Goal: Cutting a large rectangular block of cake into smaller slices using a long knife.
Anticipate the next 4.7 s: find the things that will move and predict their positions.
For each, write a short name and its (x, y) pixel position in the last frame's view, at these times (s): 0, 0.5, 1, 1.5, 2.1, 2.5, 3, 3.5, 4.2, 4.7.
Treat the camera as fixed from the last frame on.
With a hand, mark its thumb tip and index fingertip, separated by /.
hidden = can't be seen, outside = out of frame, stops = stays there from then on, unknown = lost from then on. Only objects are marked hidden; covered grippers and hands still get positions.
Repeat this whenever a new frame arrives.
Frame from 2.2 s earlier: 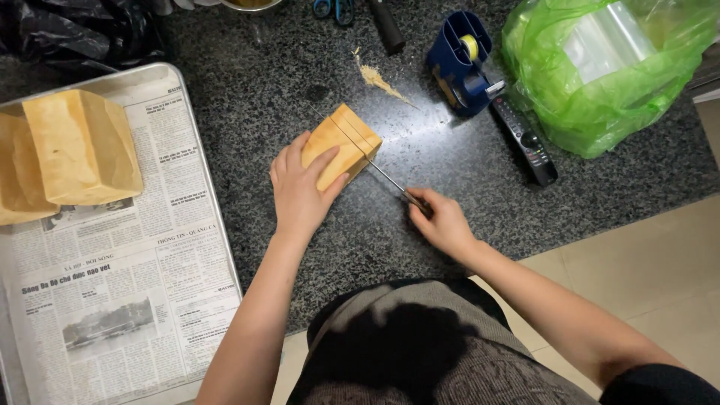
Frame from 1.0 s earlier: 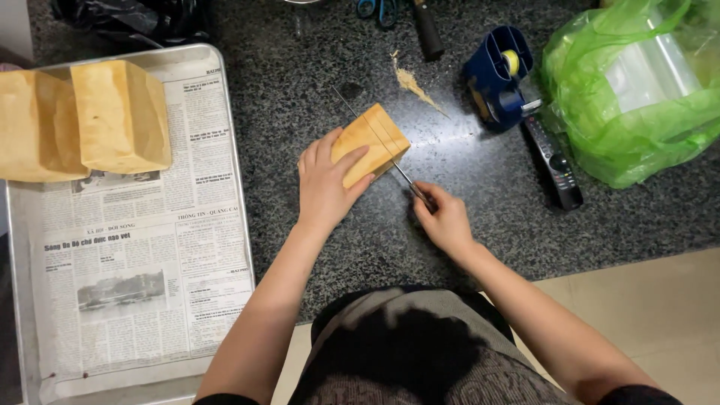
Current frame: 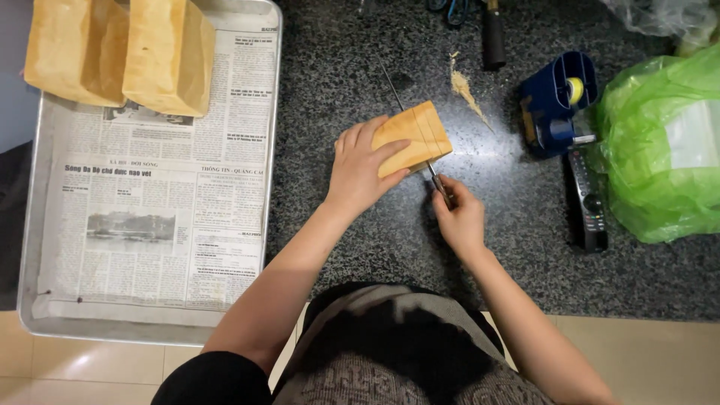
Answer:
long serrated knife: (419, 141) (430, 164) (418, 139) (433, 166) (438, 174) (425, 149) (429, 154) (440, 177) (435, 167) (425, 150)
right hand: (437, 193)/(441, 178) (451, 221)/(456, 206) (437, 193)/(441, 178) (454, 218)/(458, 204) (461, 234)/(464, 214) (444, 201)/(442, 179) (450, 207)/(449, 187) (463, 232)/(461, 212) (459, 225)/(457, 204) (445, 201)/(443, 181)

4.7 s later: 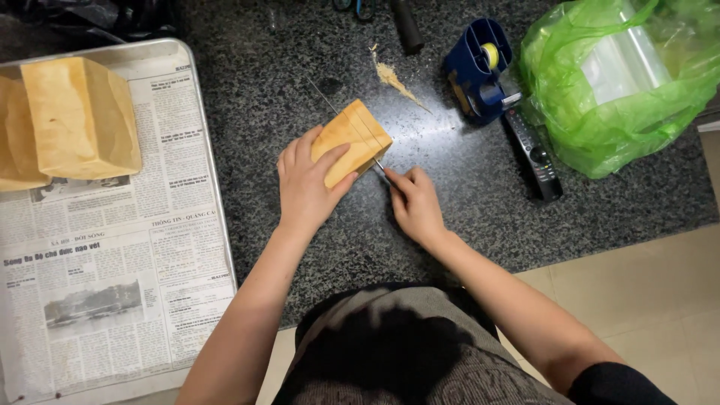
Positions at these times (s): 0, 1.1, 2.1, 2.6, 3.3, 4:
rectangular golden cake block: (344, 145) (340, 145) (326, 152) stops
left hand: (353, 176)/(345, 147) (350, 176)/(341, 146) (319, 198)/(302, 177) (318, 198)/(299, 179) stops
right hand: (394, 190)/(386, 172) (405, 207)/(398, 187) (399, 203)/(392, 185) (380, 186)/(374, 168) (380, 184)/(373, 166) (386, 192)/(380, 175)

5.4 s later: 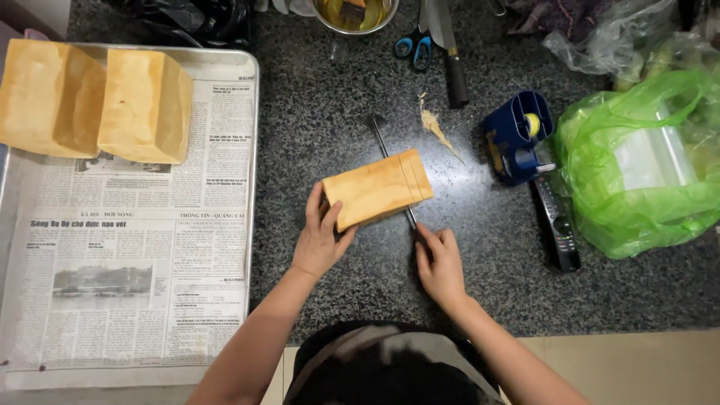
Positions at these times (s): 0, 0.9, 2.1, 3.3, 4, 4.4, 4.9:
long serrated knife: (403, 197) (412, 174) (473, 167) (433, 185) (438, 178) (448, 172) (416, 182)
rectangular golden cake block: (376, 189) (387, 189) (384, 190) (379, 186) (386, 181) stops
left hand: (353, 230)/(338, 201) (361, 234)/(332, 190) (362, 237)/(330, 187) (374, 223)/(342, 176) (400, 213)/(399, 148) (401, 214)/(383, 157) (401, 207)/(383, 156)
right hand: (419, 247)/(419, 226) (428, 233)/(431, 216) (467, 210)/(474, 202) (451, 229)/(455, 216) (456, 232)/(459, 217) (459, 236)/(464, 218) (444, 252)/(447, 230)

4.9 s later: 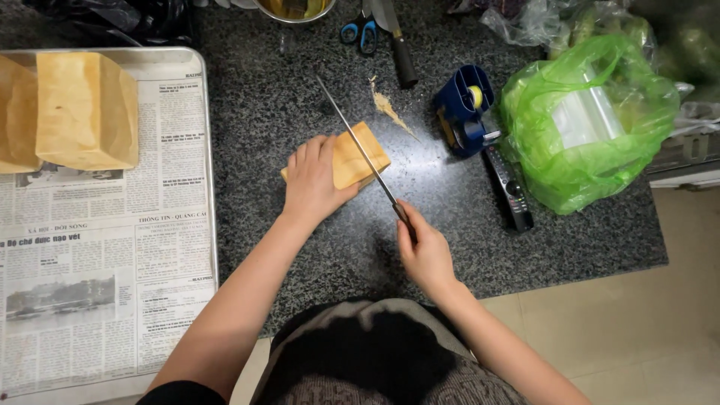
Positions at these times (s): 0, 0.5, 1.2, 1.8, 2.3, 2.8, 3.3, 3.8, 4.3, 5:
long serrated knife: (367, 159) (368, 171) (371, 177) (359, 156) (353, 149) (370, 175) (372, 178) (350, 147) (373, 181) (348, 147)
right hand: (400, 224)/(401, 202) (400, 229)/(400, 210) (402, 232)/(401, 213) (389, 214)/(389, 196) (383, 205)/(383, 188) (403, 234)/(402, 215) (404, 236)/(403, 217) (379, 199)/(378, 183) (407, 243)/(406, 222) (378, 201)/(379, 183)

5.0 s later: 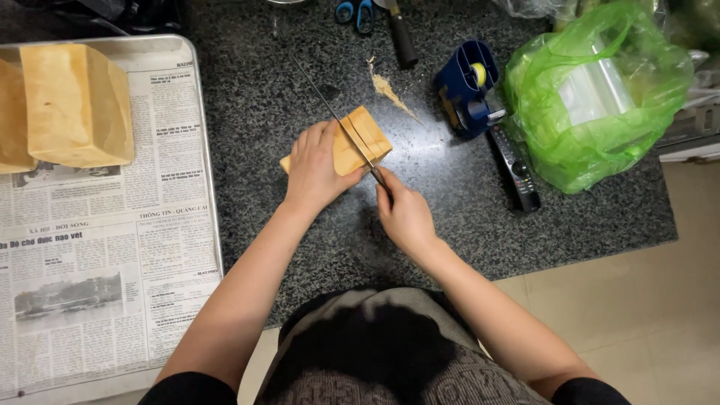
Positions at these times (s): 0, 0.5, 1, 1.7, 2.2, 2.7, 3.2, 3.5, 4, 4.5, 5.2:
long serrated knife: (347, 134) (373, 169) (348, 135) (373, 169) (355, 147) (370, 159) (368, 156) (375, 165) (362, 148) (366, 153) (376, 167)
right hand: (379, 188)/(379, 170) (408, 229)/(407, 208) (380, 190)/(380, 171) (408, 229)/(406, 208) (387, 200)/(386, 181) (403, 213)/(402, 192) (401, 210)/(401, 190) (408, 220)/(407, 199) (394, 200)/(393, 179) (399, 206)/(396, 185) (408, 219)/(406, 198)

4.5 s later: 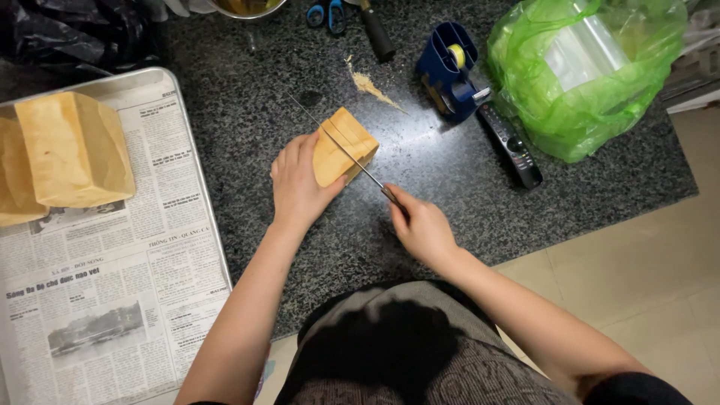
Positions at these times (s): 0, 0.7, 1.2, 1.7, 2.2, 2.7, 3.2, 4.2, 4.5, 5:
long serrated knife: (351, 158) (363, 170) (345, 153) (348, 156) (353, 163) (343, 152) (356, 165) (363, 172) (345, 154) (363, 172)
right hand: (391, 206)/(387, 185) (403, 219)/(398, 197) (384, 201)/(380, 180) (388, 203)/(384, 183) (395, 212)/(391, 191) (380, 198)/(376, 178) (398, 215)/(395, 195) (405, 221)/(400, 200) (383, 200)/(378, 180) (405, 221)/(399, 199)

